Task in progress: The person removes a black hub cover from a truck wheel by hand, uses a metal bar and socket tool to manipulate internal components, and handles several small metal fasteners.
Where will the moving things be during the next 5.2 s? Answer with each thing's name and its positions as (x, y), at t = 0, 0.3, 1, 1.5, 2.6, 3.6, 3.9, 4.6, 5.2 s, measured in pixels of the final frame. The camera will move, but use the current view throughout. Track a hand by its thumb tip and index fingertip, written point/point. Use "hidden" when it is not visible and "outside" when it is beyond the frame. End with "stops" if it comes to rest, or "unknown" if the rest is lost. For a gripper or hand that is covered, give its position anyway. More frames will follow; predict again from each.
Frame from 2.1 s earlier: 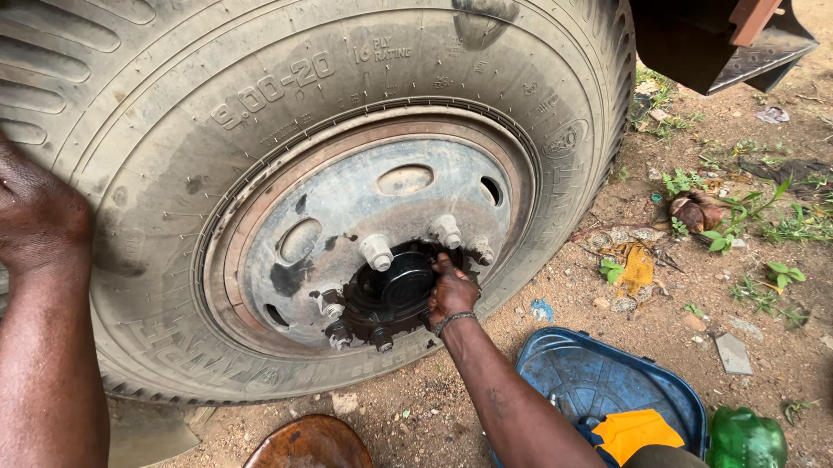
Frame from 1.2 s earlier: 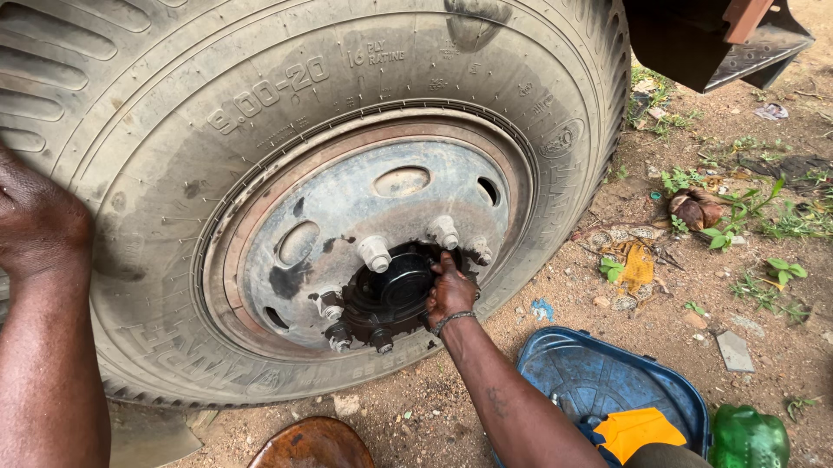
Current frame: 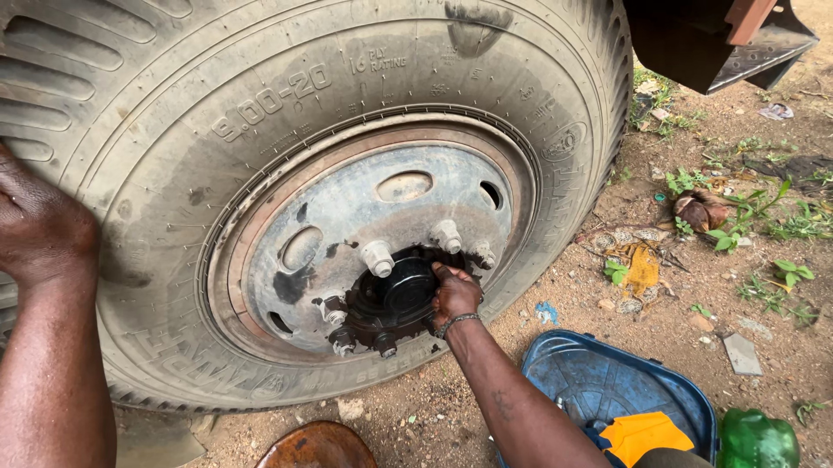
left hand: (1, 162)/(50, 137) (3, 164)/(58, 143) (8, 159)/(51, 141) (10, 161)/(56, 133) (7, 162)/(48, 151) (33, 171)/(60, 154) (31, 171)/(56, 160) (19, 170)/(52, 153) (37, 164)/(68, 163)
right hand: (437, 263)/(440, 270) (437, 261)/(437, 267) (445, 259)/(438, 272) (438, 263)/(440, 275) (439, 268)/(442, 270) (421, 254)/(424, 260) (421, 259)/(423, 268) (421, 254)/(426, 257) (419, 254)/(424, 259)

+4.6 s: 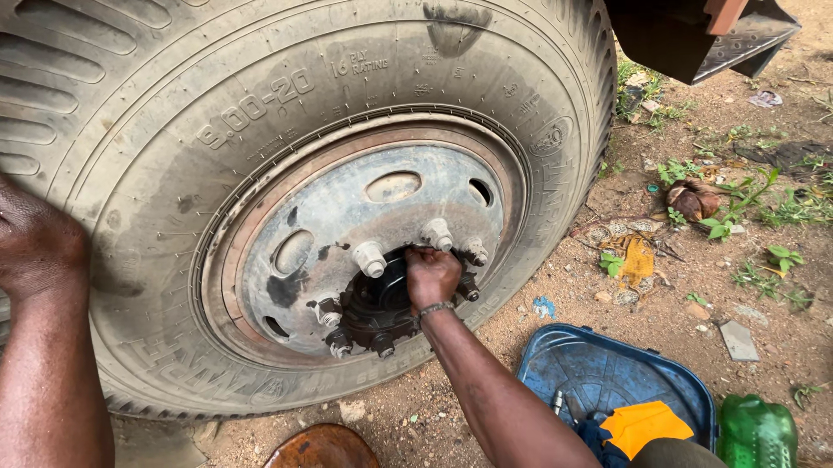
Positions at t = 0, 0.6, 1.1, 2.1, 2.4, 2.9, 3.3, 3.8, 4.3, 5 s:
left hand: (1, 189)/(35, 170) (19, 182)/(51, 179) (20, 182)/(52, 180) outside/(26, 182) outside/(30, 198) outside/(12, 178) outside/(19, 190) outside/(16, 204) outside/(22, 195) outside/(16, 190)
right hand: (409, 254)/(414, 257) (408, 255)/(413, 259) (404, 251)/(408, 257) (379, 275)/(394, 269) (380, 274)/(389, 277) (379, 279)/(391, 274) (373, 284)/(391, 280) (380, 276)/(389, 278) (379, 277)/(383, 278) (377, 277)/(391, 269)

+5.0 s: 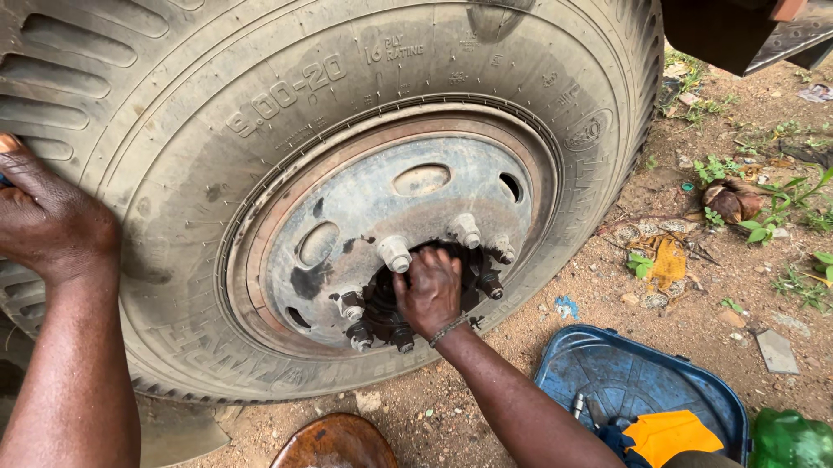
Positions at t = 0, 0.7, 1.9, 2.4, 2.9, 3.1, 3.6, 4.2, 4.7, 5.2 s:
small blue plastic-handled tool: (4, 179) outside outside outside outside outside outside outside outside outside
left hand: (13, 164)/(45, 173) outside/(38, 180) outside/(28, 185) outside/(32, 191) outside/(31, 185) outside/(32, 186) outside/(28, 190) outside/(30, 189) outside/(32, 186) outside/(35, 188)
right hand: (399, 271)/(414, 263) (394, 269)/(417, 259) (397, 275)/(413, 264) (399, 274)/(407, 272) (394, 274)/(415, 268) (397, 275)/(409, 279) (397, 274)/(410, 269) stops

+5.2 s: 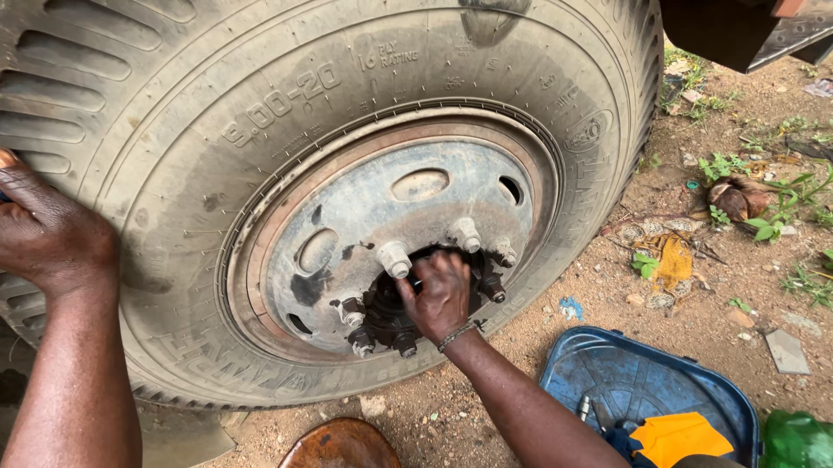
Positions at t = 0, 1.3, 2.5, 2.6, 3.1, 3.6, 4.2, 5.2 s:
small blue plastic-handled tool: (3, 196) hidden hidden (12, 194) hidden hidden hidden (4, 171)
right hand: (403, 280)/(417, 272) (404, 287)/(424, 276) (406, 279)/(415, 277) (406, 278)/(415, 268) (405, 282)/(416, 275) (401, 283)/(416, 285) (417, 293)/(416, 291) (389, 297)/(386, 296)

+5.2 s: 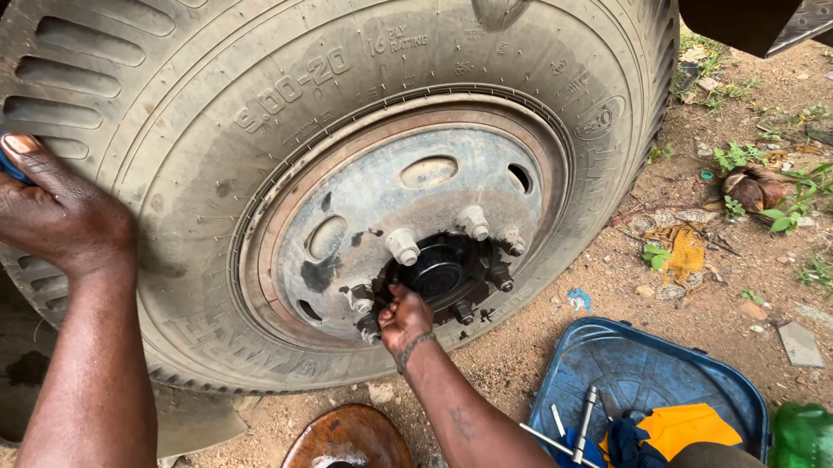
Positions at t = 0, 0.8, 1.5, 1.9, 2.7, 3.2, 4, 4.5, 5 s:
small blue plastic-handled tool: (12, 161) (34, 186) (440, 328) (592, 323) (601, 323) (592, 320) (572, 329) (572, 334) (571, 338)
left hand: (19, 155)/(53, 186) (49, 190)/(71, 199) (417, 310)/(411, 303) (398, 291)/(401, 293) (403, 281)/(407, 284) (403, 280)/(406, 282) (407, 273)/(411, 276) (400, 273)/(404, 274) (403, 273)/(404, 275)
right hand: (396, 289)/(393, 288) (393, 284)/(396, 289) (439, 316)/(430, 322) (588, 302)/(579, 305) (594, 307)/(594, 315) (585, 309)/(583, 315) (565, 323)/(565, 329) (564, 326)/(564, 332) (563, 331)/(564, 336)

